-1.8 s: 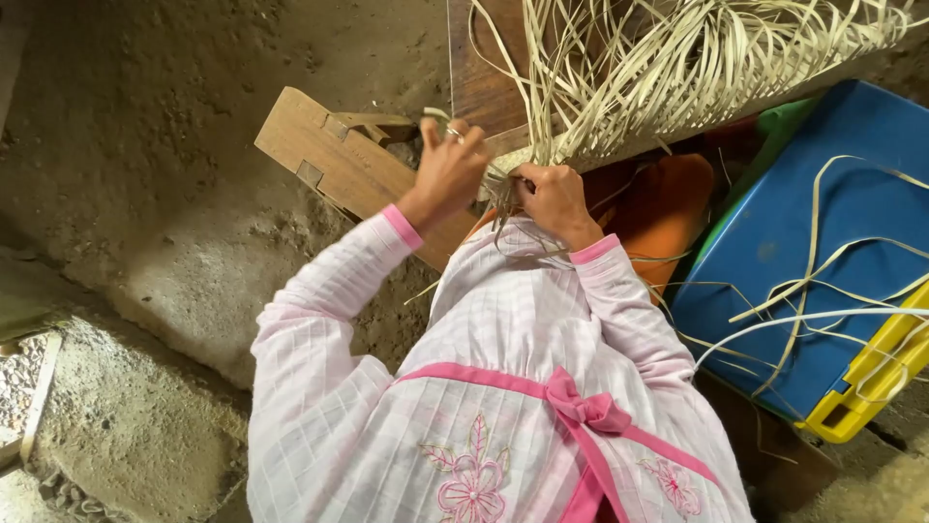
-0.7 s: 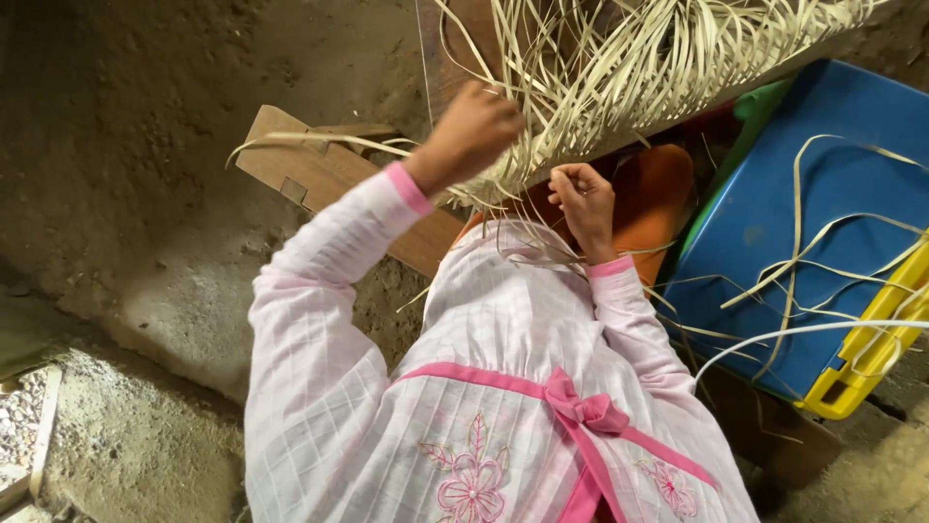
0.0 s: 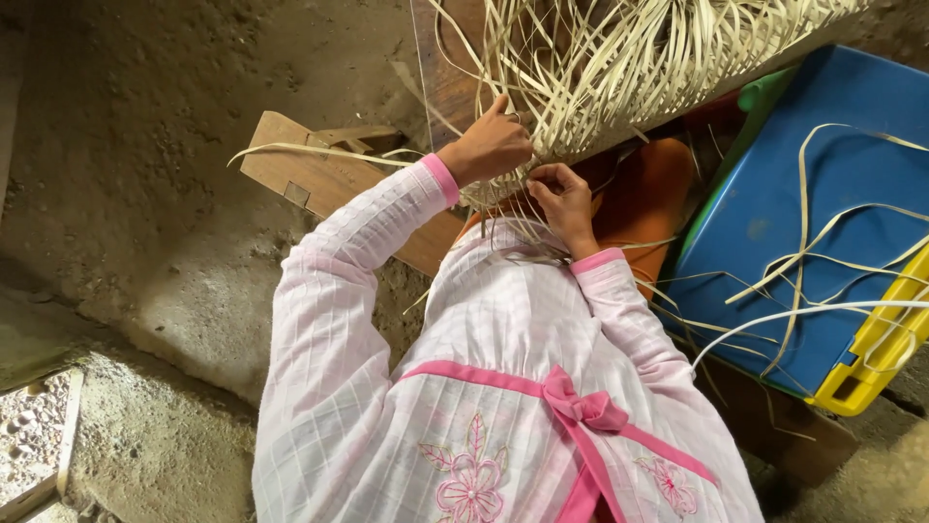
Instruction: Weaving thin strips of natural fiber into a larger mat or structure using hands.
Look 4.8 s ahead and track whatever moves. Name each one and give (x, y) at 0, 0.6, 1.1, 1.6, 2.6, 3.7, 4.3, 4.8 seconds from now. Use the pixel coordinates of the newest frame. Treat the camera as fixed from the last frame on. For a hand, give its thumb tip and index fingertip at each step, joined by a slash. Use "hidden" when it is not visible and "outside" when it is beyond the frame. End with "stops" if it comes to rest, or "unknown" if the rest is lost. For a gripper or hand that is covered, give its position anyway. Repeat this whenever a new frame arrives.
left hand: (522, 148)/(501, 161) (526, 166)/(515, 162) (399, 121)/(380, 122) (456, 116)/(481, 130) (519, 175)/(518, 174) (437, 134)/(419, 122) (493, 175)/(486, 177) (479, 165)/(475, 176)
right hand: (528, 183)/(531, 176) (523, 179)/(521, 173) (525, 182)/(520, 175) (527, 179)/(517, 174) (522, 182)/(521, 176) (525, 177)/(512, 173) (492, 165)/(503, 165) (573, 82)/(566, 72)

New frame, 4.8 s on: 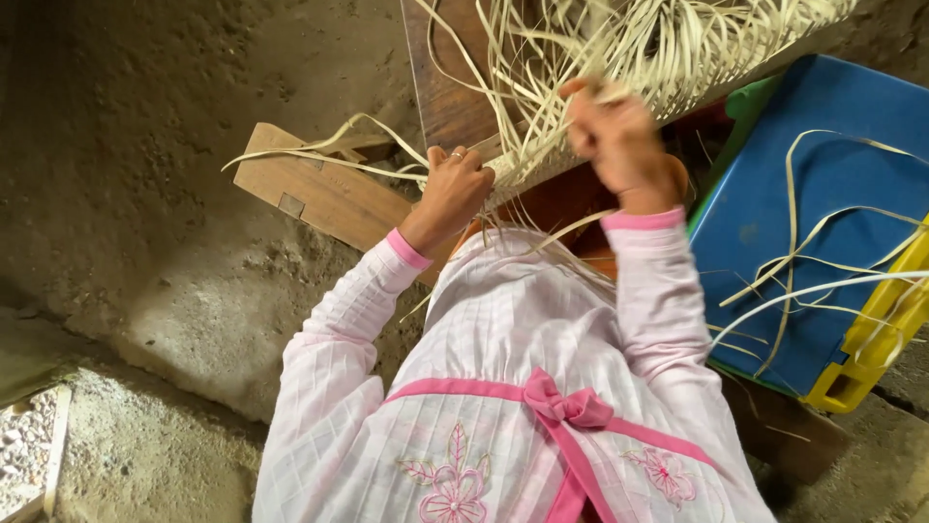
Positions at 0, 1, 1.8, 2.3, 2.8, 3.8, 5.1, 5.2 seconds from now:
right hand: (577, 100)/(570, 90) (489, 170)/(493, 162) (486, 204)/(491, 199) (488, 188)/(492, 195) (505, 183)/(505, 187) (508, 171)/(507, 166) (496, 199)/(499, 198) (502, 199)/(502, 199)

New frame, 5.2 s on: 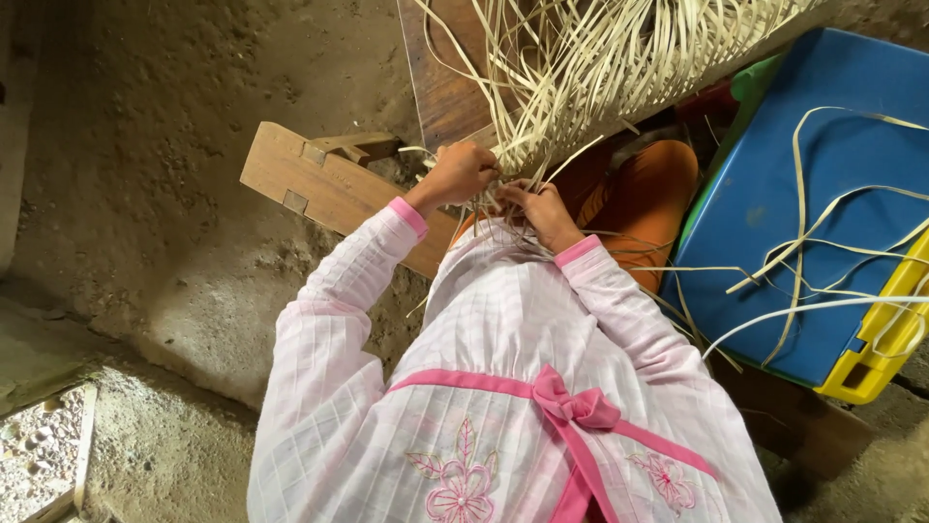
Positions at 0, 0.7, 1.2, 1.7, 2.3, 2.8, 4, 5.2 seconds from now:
right hand: (496, 188)/(497, 187) (501, 167)/(506, 165) (500, 201)/(505, 191) (518, 179)/(522, 172) (502, 193)/(503, 191) (523, 169)/(525, 166) (516, 197)/(524, 183) (519, 164)/(522, 164)

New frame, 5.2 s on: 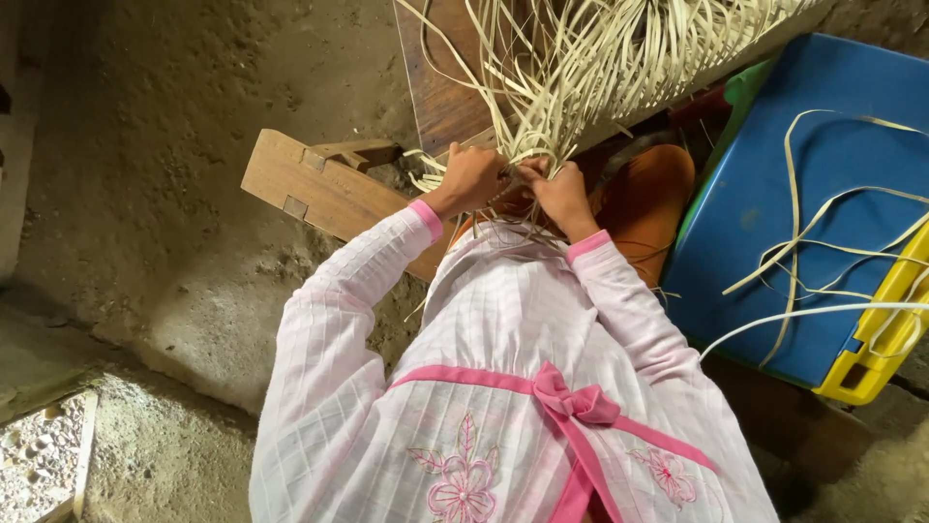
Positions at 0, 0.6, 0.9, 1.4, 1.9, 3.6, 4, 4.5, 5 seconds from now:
woven fiber mat with loose strips: (634, 73) (632, 76) (629, 78) (630, 77) (624, 78) (629, 88) (579, 70) (579, 70) (615, 68)
left hand: (500, 184)/(494, 184) (499, 181)/(491, 182) (498, 172)/(491, 180) (504, 181)/(497, 183) (503, 188)/(504, 184) (507, 49)/(529, 38) (532, 228)/(521, 220) (527, 235)/(533, 219) (463, 173)/(458, 175)
right hand: (515, 168)/(518, 168) (508, 165)/(512, 162) (509, 189)/(512, 181) (506, 197)/(513, 189) (694, 259)/(589, 195) (801, 264)/(894, 290) (643, 179)/(644, 169) (587, 164)/(585, 154) (547, 156)/(545, 149)

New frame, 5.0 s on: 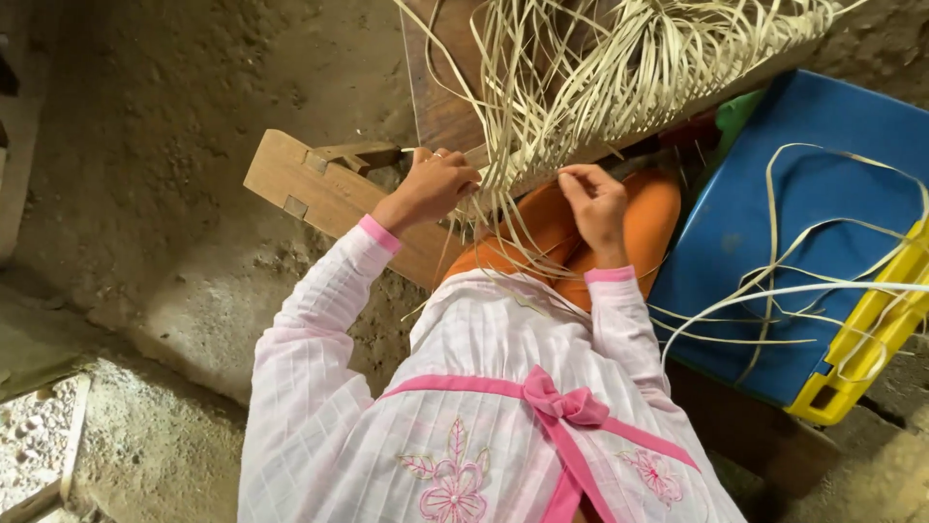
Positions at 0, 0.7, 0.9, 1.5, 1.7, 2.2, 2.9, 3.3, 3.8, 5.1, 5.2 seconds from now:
woven fiber mat with loose strips: (631, 94) (637, 97) (633, 104) (630, 100) (631, 98) (626, 96) (620, 102) (619, 97) (615, 100) stops
left hand: (477, 188)/(472, 189) (473, 192)/(472, 192) (456, 181)/(457, 174) (495, 174)/(496, 170) (503, 177)/(498, 177) (503, 190)/(501, 190) (493, 184)/(498, 177) (509, 186)/(510, 174) (515, 204)/(520, 195) (509, 198)/(503, 195) (507, 199)/(501, 194)
right hand: (562, 178)/(560, 171) (486, 198)/(483, 188) (486, 198)/(485, 195) (544, 181)/(542, 179) (533, 194)/(529, 186) (514, 194)/(509, 183) (512, 194)/(507, 185) (514, 196)/(517, 191) (542, 217)/(543, 208) (511, 193)/(505, 191) (512, 195)/(508, 192)

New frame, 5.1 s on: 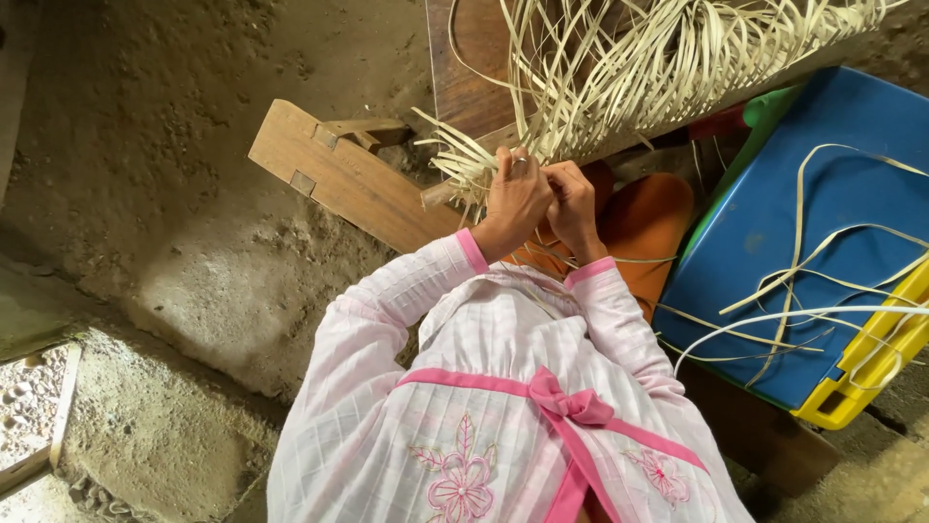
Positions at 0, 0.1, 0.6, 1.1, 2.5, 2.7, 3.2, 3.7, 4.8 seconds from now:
woven fiber mat with loose strips: (653, 87) (651, 86) (655, 87) (660, 90) (647, 112) (649, 113) (641, 101) stops
left hand: (537, 185)/(530, 181) (535, 185)/(528, 180) (432, 119)/(430, 117) (379, 87)/(362, 73) (519, 164)/(533, 130) (481, 164)/(496, 136) (484, 176)/(480, 178) (480, 178)/(476, 180) (479, 179)/(473, 185)
right hand: (540, 179)/(535, 177) (540, 181)/(537, 178) (534, 181)/(533, 181) (567, 170)/(574, 163) (585, 155)/(585, 170) (607, 165)/(617, 172) (516, 171)/(513, 170) (484, 169)/(490, 165) (480, 201)/(478, 199)

